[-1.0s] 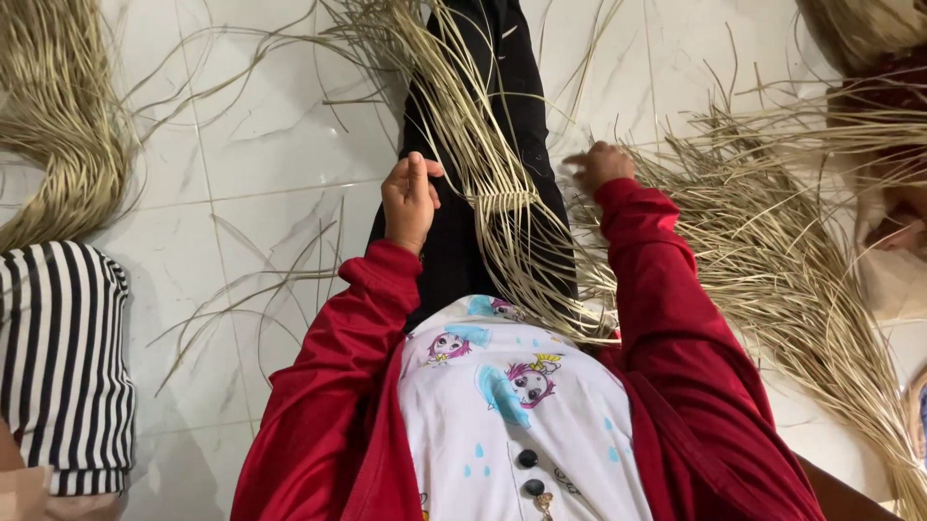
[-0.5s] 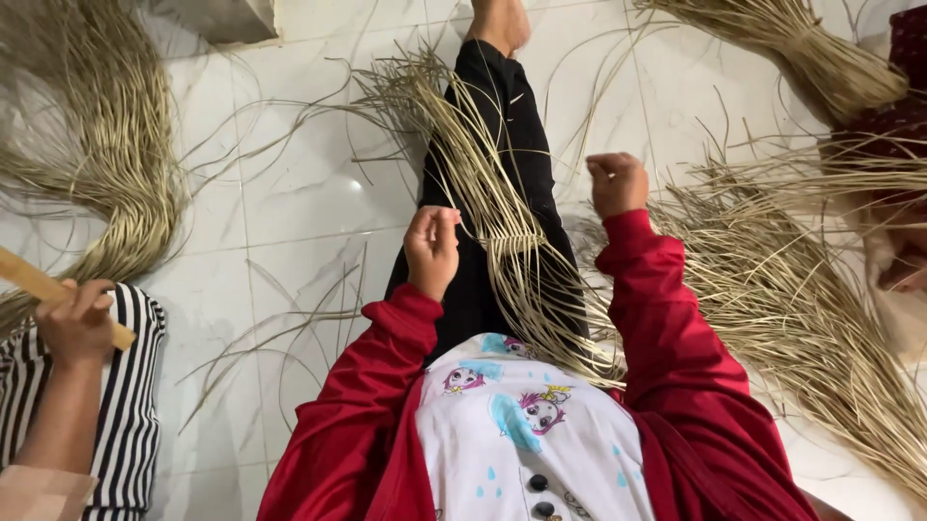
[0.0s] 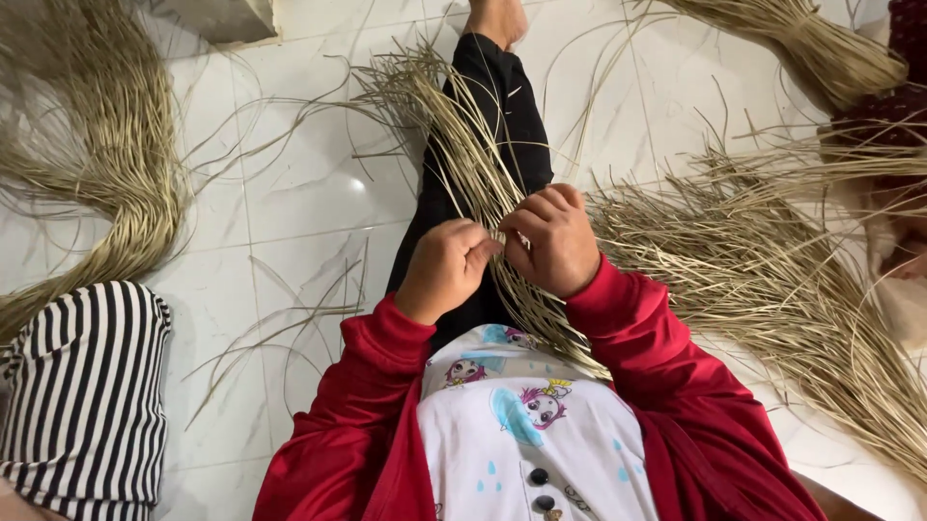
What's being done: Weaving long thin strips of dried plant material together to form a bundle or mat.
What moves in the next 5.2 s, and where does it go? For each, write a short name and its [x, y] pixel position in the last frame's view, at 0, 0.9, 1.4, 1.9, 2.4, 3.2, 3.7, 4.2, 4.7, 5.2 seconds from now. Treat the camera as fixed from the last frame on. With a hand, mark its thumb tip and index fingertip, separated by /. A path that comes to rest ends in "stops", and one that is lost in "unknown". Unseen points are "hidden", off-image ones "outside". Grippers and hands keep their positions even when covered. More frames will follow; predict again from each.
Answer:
single thin dried strip: [500, 236] [498, 215] [501, 207] [369, 159] [530, 186] [448, 223] [454, 224] [530, 234] [501, 225] [505, 218]
left hand: [504, 241]/[484, 253] [510, 219]/[496, 214] [451, 210]/[451, 241] [293, 185]/[283, 193] [517, 215]/[532, 204] [288, 153]/[286, 144] [276, 155]/[280, 144] [482, 236]/[491, 241] [491, 223]/[475, 200] [491, 223]/[489, 220]
right hand: [506, 229]/[503, 228] [513, 224]/[511, 223] [579, 179]/[578, 180] [640, 161]/[640, 187] [518, 215]/[508, 220] [612, 300]/[604, 298] [656, 305]/[657, 307] [852, 120]/[782, 106] [517, 223]/[523, 219] [520, 216]/[531, 218]

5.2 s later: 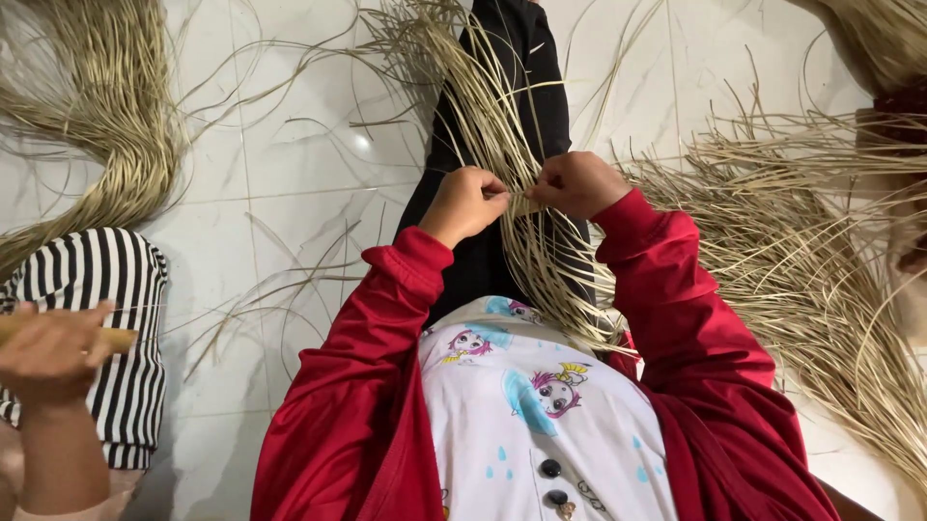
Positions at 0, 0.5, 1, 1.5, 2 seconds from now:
right hand: [534, 193]/[545, 196] [520, 210]/[521, 197] [567, 167]/[560, 175] [841, 52]/[823, 72] [540, 198]/[532, 162]

